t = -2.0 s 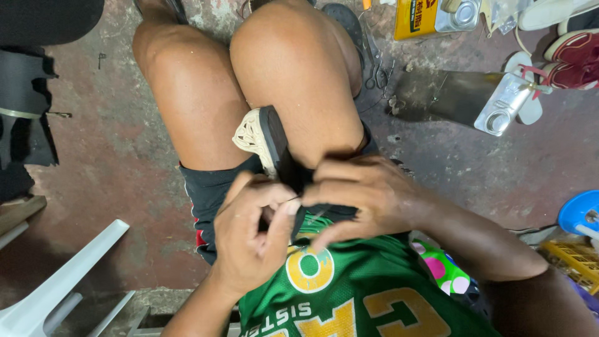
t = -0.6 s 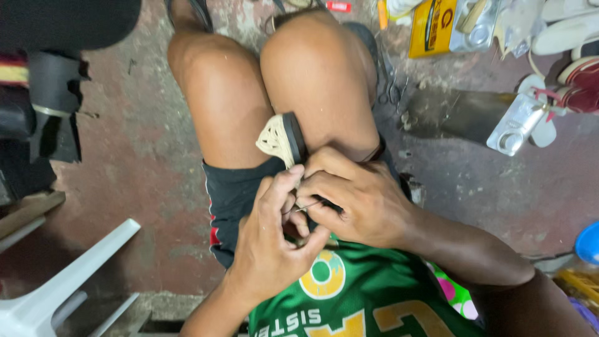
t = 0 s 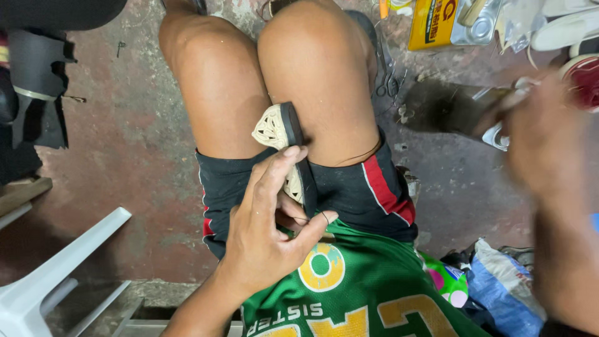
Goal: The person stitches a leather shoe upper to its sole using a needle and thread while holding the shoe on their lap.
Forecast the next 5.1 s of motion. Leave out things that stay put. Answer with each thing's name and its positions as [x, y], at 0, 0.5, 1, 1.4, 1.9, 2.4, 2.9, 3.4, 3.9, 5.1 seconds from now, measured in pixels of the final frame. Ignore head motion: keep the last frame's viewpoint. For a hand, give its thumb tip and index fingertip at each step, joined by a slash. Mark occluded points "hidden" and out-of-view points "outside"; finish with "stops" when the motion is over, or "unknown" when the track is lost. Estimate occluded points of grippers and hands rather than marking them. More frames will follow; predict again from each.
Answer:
cream cut-out shoe with black sole: [292, 164] [293, 166] [286, 170] [283, 168] [282, 160] [284, 160] [288, 161] [286, 158] [276, 163] [275, 169]
stitching awl needle: [344, 191] [372, 186] [329, 189] [320, 183] [338, 191] [305, 173] [391, 141] [383, 152] [376, 161] [272, 188]
black thread: [326, 217] [360, 179] [323, 181] [248, 195] [347, 148] [362, 148] [359, 152] [360, 126] hidden [356, 139]
left hand: [328, 215]/[287, 148] [248, 189]/[241, 170] [275, 190]/[260, 214] [179, 184]/[172, 212] [283, 183]/[265, 193] [249, 181]/[235, 203] [284, 182]/[271, 183] [279, 186]/[253, 201] [284, 173]/[273, 165] [253, 183]/[266, 162]
right hand: [492, 109]/[492, 104] [362, 174]/[346, 141] [290, 206]/[302, 147] [289, 197]/[299, 142] [328, 220]/[329, 136] [299, 206]/[315, 171] [376, 135]/[366, 149] [319, 153]/[329, 164] [382, 132]/[358, 133] [305, 198]/[281, 186]

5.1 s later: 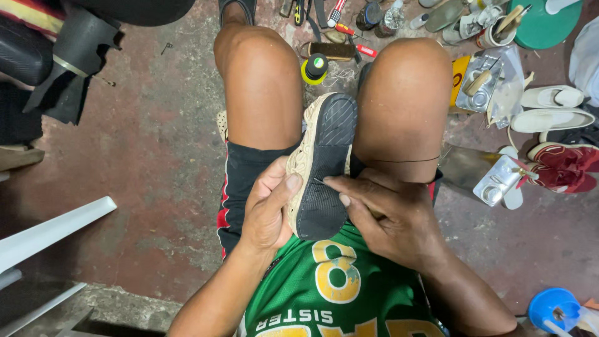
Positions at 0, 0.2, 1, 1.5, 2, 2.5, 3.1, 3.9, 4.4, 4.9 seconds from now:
cream cut-out shoe with black sole: [323, 167] [323, 164] [329, 161] [333, 160] [334, 161] [343, 161] [346, 157] [365, 179] [365, 180] [327, 175]
stitching awl needle: [321, 182] [323, 179] [338, 171] [342, 170] [357, 172] [364, 177] [358, 173] [415, 192] [413, 181] [343, 187]
black thread: [402, 161] [402, 161] [402, 161] [402, 161] [402, 161] [402, 161] [402, 161] [255, 173] [337, 194] [390, 157]
left hand: [294, 179]/[309, 163] [299, 179]/[310, 163] [311, 176]/[315, 165] [313, 175]/[318, 163] [325, 185]/[328, 166] [339, 181]/[343, 163] [338, 181]/[344, 166] [182, 168]/[168, 157] [321, 206]/[317, 202] [307, 182]/[318, 174]
right hand: [347, 196]/[332, 180] [351, 195]/[335, 176] [363, 195]/[348, 167] [368, 193]/[352, 168] [387, 190]/[367, 169] [389, 188]/[374, 172] [382, 187]/[364, 172] [389, 197]/[388, 189] [388, 188]/[391, 181] [354, 191]/[347, 181]

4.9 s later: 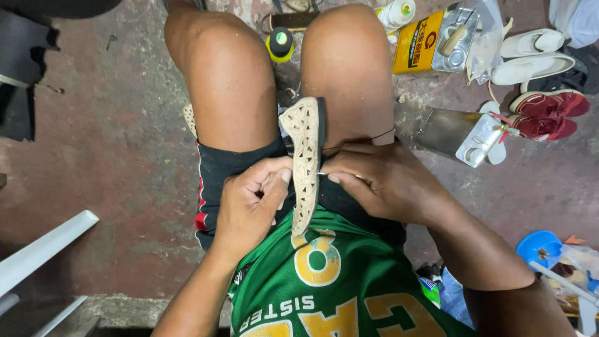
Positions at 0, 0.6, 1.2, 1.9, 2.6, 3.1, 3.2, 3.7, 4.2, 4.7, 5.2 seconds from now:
cream cut-out shoe with black sole: [306, 164] [297, 163] [291, 152] [296, 126] [284, 158] [271, 164] [270, 163] [272, 169] [298, 154] [301, 170] [302, 149]
stitching awl needle: [324, 174] [313, 171] hidden hidden [373, 181] [368, 181] [367, 181] hidden hidden hidden hidden
black thread: [370, 139] [360, 136] [328, 146] [364, 130] [345, 139] [364, 136] [348, 142] [376, 138] [361, 137] [350, 136] [355, 144]
left hand: [287, 173]/[298, 163] [291, 180]/[294, 171] [311, 193]/[262, 140] [318, 165]/[315, 157] [245, 171]/[252, 145] [219, 173]/[220, 148] [222, 176]/[223, 150] [222, 182]/[223, 154] [311, 211]/[305, 155] [313, 204]/[287, 128] [321, 189]/[294, 117]
right hand: [336, 177]/[328, 168] [326, 179]/[322, 167] [334, 177]/[363, 161] [333, 196]/[341, 169] [345, 186]/[344, 182] [320, 186]/[312, 153] [335, 190]/[333, 183] [314, 175]/[309, 147] [318, 195]/[320, 194] [458, 94]/[458, 87] [356, 178]/[348, 152]

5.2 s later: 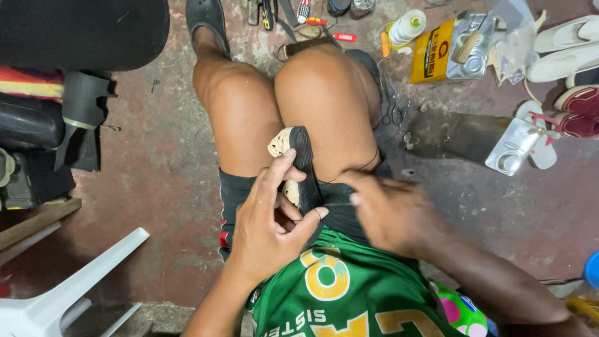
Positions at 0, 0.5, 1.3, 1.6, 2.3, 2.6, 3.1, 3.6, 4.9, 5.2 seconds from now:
cream cut-out shoe with black sole: [299, 178] [302, 180] [327, 192] [313, 190] [290, 181] [287, 186] [286, 182] [290, 185] [289, 172] [274, 190]
stitching awl needle: hidden [352, 199] [361, 201] [352, 200] [320, 192] [327, 201] [304, 185] [370, 180] [371, 178] [395, 147]
black thread: [351, 170] [340, 186] hidden hidden [361, 167] [358, 165] [367, 169] [331, 186] hidden [342, 157]
left hand: [320, 214]/[289, 149] [294, 206]/[289, 180] [270, 207]/[270, 196] [299, 208]/[295, 200] [205, 200]/[193, 193] [282, 197]/[269, 198] [269, 192]/[260, 214] [283, 204]/[275, 190] [291, 183]/[286, 181] [248, 198]/[260, 172]
right hand: [361, 200]/[352, 174] [327, 217]/[335, 166] [331, 208]/[348, 162] [325, 209]/[336, 165] [290, 206]/[302, 161] [308, 219]/[320, 151] [290, 223]/[306, 171] [340, 183]/[344, 184] [366, 162]/[349, 164] [402, 159]/[396, 141]

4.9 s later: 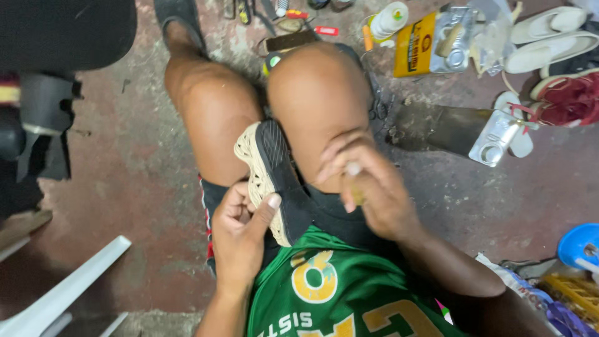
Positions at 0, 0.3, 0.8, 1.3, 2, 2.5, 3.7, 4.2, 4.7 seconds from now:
cream cut-out shoe with black sole: [273, 183] [259, 204] [271, 205] [271, 198] [290, 195] [294, 196] [307, 204] [289, 200] [283, 196]
stitching awl needle: [356, 187] [379, 153] [268, 220] [277, 213] [310, 204] [312, 208] [359, 200] hidden hidden
black thread: hidden [326, 165] [336, 158] [336, 158] [336, 158] [336, 158] [284, 228] [342, 152] [339, 146]
left hand: [277, 195]/[272, 192] [232, 214]/[244, 186] [254, 219]/[259, 197] [269, 218]/[267, 195] [293, 213]/[291, 199] [298, 213]/[297, 199] [289, 231]/[283, 222] [278, 209]/[287, 202] [273, 217]/[279, 206]
right hand: [350, 172]/[334, 173] [386, 164]/[378, 147] [299, 230]/[275, 215] [309, 226]/[285, 209] [338, 204]/[314, 198] [328, 209]/[318, 204] [335, 206]/[329, 200] [327, 213]/[309, 203] [328, 217]/[319, 199]

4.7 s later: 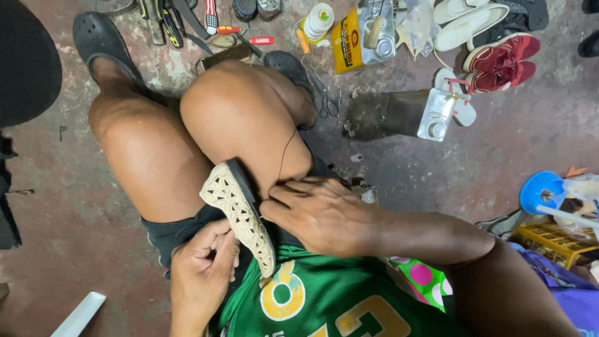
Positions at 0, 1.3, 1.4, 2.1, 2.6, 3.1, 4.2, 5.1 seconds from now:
cream cut-out shoe with black sole: [240, 213] [225, 192] [225, 194] [231, 196] [230, 200] [230, 195] [244, 218] [248, 216]
stitching awl needle: hidden hidden hidden hidden hidden [266, 237] [291, 218] [278, 217]
black thread: [285, 154] [272, 215] [272, 219] [277, 245] [289, 188] [270, 247] [224, 242] [266, 221]
left hand: [236, 236]/[241, 223] [272, 222]/[266, 211] [266, 226]/[261, 219] [271, 244]/[242, 202] [275, 245]/[225, 196] [273, 249]/[237, 207] [211, 249]/[194, 285] [245, 231]/[237, 243]
right hand: [287, 226]/[274, 210] [287, 222]/[312, 196] [288, 232]/[306, 204] [267, 243]/[268, 234] [435, 69]/[446, 57] [281, 224]/[263, 197] [256, 243]/[256, 175] [278, 263]/[265, 180]

